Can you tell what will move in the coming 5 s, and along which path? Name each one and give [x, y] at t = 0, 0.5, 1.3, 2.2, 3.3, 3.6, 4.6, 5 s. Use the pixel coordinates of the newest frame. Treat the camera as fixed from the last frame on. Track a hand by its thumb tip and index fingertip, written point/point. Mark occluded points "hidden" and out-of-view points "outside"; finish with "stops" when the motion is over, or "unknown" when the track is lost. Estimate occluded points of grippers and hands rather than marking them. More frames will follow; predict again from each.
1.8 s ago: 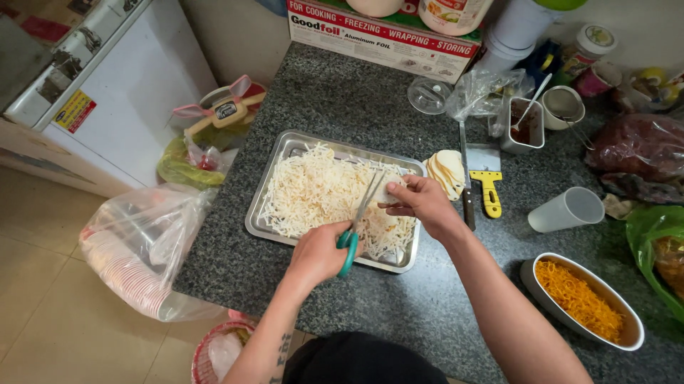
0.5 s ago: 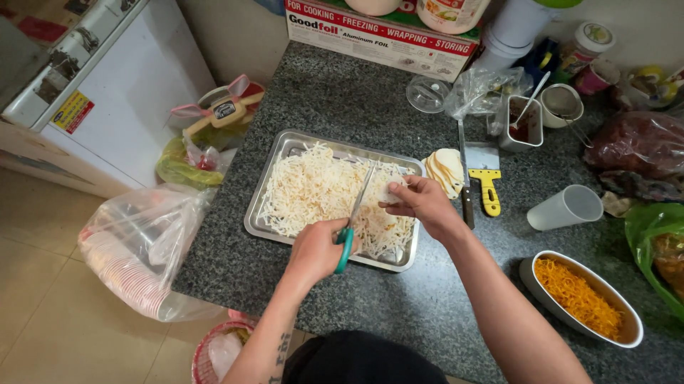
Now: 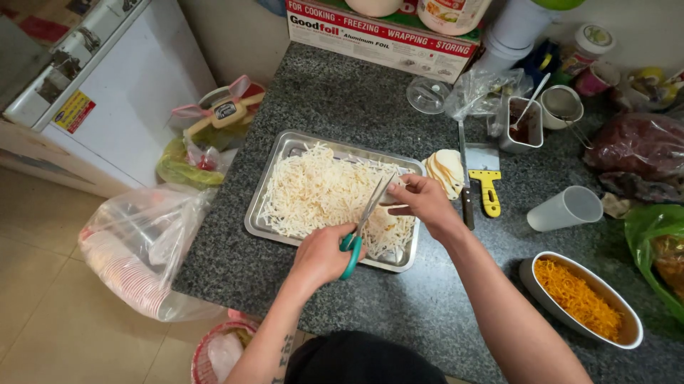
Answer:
teal-handled scissors: [359, 227] [358, 227] [357, 224] [357, 228] [353, 221] [357, 228] [356, 223] [356, 182]
left hand: [367, 252]/[359, 232] [363, 251]/[358, 245] [364, 246]/[358, 246] [364, 250]/[355, 234] [361, 248]/[353, 241] [366, 253]/[359, 236] [365, 248]/[358, 246] [371, 213]/[352, 181]

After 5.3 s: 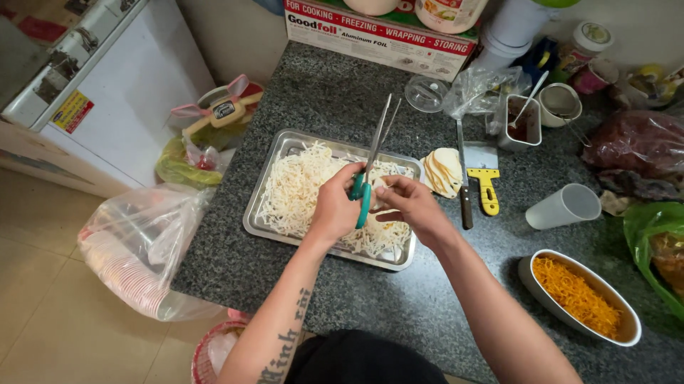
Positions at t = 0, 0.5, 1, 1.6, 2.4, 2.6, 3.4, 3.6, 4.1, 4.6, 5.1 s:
teal-handled scissors: [368, 171] [365, 169] [354, 218] [359, 222] [361, 224] [359, 223] [358, 224] [358, 224] [358, 225] [352, 220] [358, 225]
round white food slice: [377, 191] [376, 194] [392, 177] [390, 182] stops
left hand: [377, 197]/[370, 167] [380, 196]/[365, 167] [360, 237]/[354, 216] [366, 247]/[358, 226] [365, 246]/[362, 240] [368, 245]/[364, 238] [368, 247]/[361, 238] [366, 248]/[358, 245] [365, 249]/[357, 251] [361, 243]/[354, 231] [365, 248]/[358, 237]
right hand: [377, 189]/[378, 184] [376, 191]/[378, 194] [390, 178]/[391, 180] [389, 184]/[389, 187] stops

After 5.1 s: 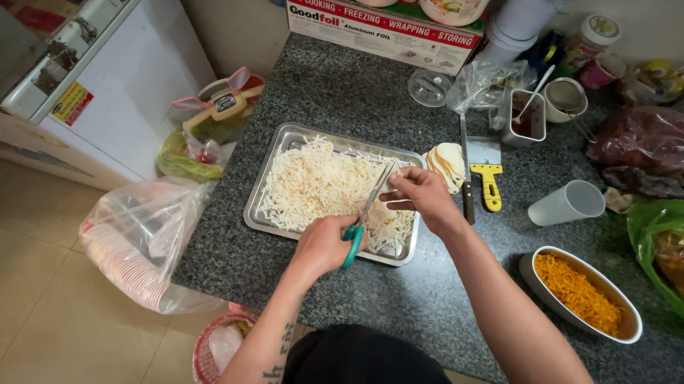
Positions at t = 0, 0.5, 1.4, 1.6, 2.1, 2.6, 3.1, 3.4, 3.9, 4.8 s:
left hand: [368, 241]/[362, 231] [369, 243]/[362, 242] [368, 244]/[362, 232] [366, 243]/[359, 239] [368, 244]/[357, 247] [365, 243]/[359, 232] [366, 242]/[360, 242] [368, 244]/[358, 247] [369, 240]/[358, 244] [366, 243]/[358, 241]

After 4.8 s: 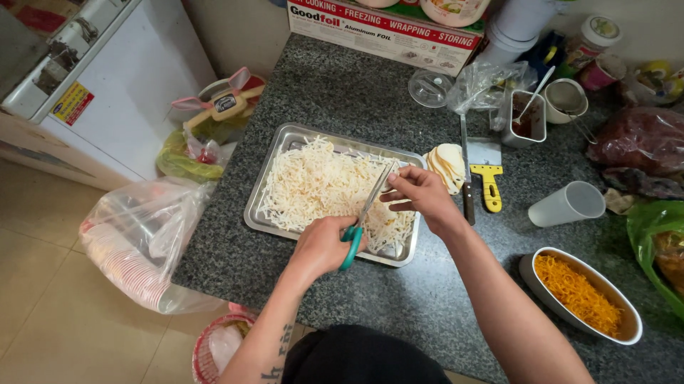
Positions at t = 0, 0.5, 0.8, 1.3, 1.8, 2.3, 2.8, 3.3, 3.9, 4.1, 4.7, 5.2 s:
left hand: [368, 243]/[359, 241] [366, 244]/[355, 247] [371, 242]/[357, 246] [368, 245]/[360, 240] [369, 243]/[359, 244] [367, 244]/[357, 247] [363, 237]/[357, 234] [367, 244]/[362, 228] [369, 243]/[356, 246] [367, 243]/[355, 247] [366, 242]/[358, 226] [367, 244]/[357, 246]

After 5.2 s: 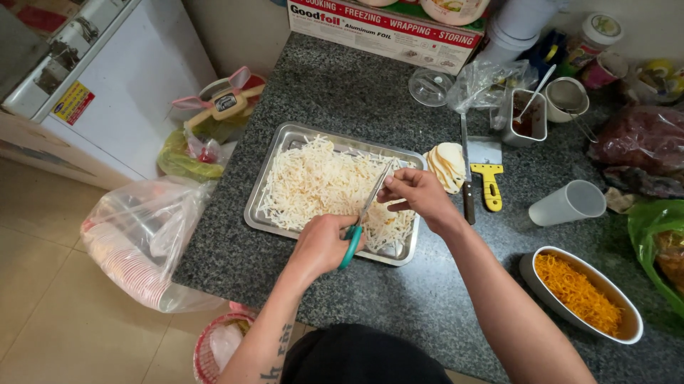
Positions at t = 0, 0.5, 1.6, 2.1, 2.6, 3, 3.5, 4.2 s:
left hand: [367, 243]/[357, 245] [364, 240]/[357, 223] [367, 243]/[357, 245] [367, 243]/[359, 221] [366, 240]/[355, 244] [367, 238]/[359, 237] stops

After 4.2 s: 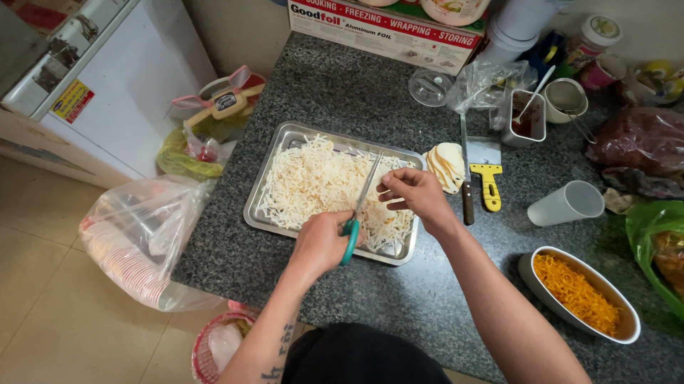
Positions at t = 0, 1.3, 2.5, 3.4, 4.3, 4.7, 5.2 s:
teal-handled scissors: [356, 213] [358, 217] [354, 212] [316, 242] [319, 241] [349, 228] [362, 219]
round white food slice: hidden hidden hidden [417, 148] [420, 165] [397, 194] [399, 195]
left hand: [363, 238]/[356, 238] [369, 238]/[361, 223] [361, 235]/[356, 232] [328, 259]/[325, 242] [331, 259]/[324, 243] [354, 249]/[344, 231] [369, 241]/[363, 228]
right hand: [384, 179]/[385, 182] [385, 177]/[386, 179] [388, 172]/[387, 186] [421, 164]/[428, 153] [429, 162]/[428, 160] [395, 191]/[393, 183] [389, 189]/[392, 189]

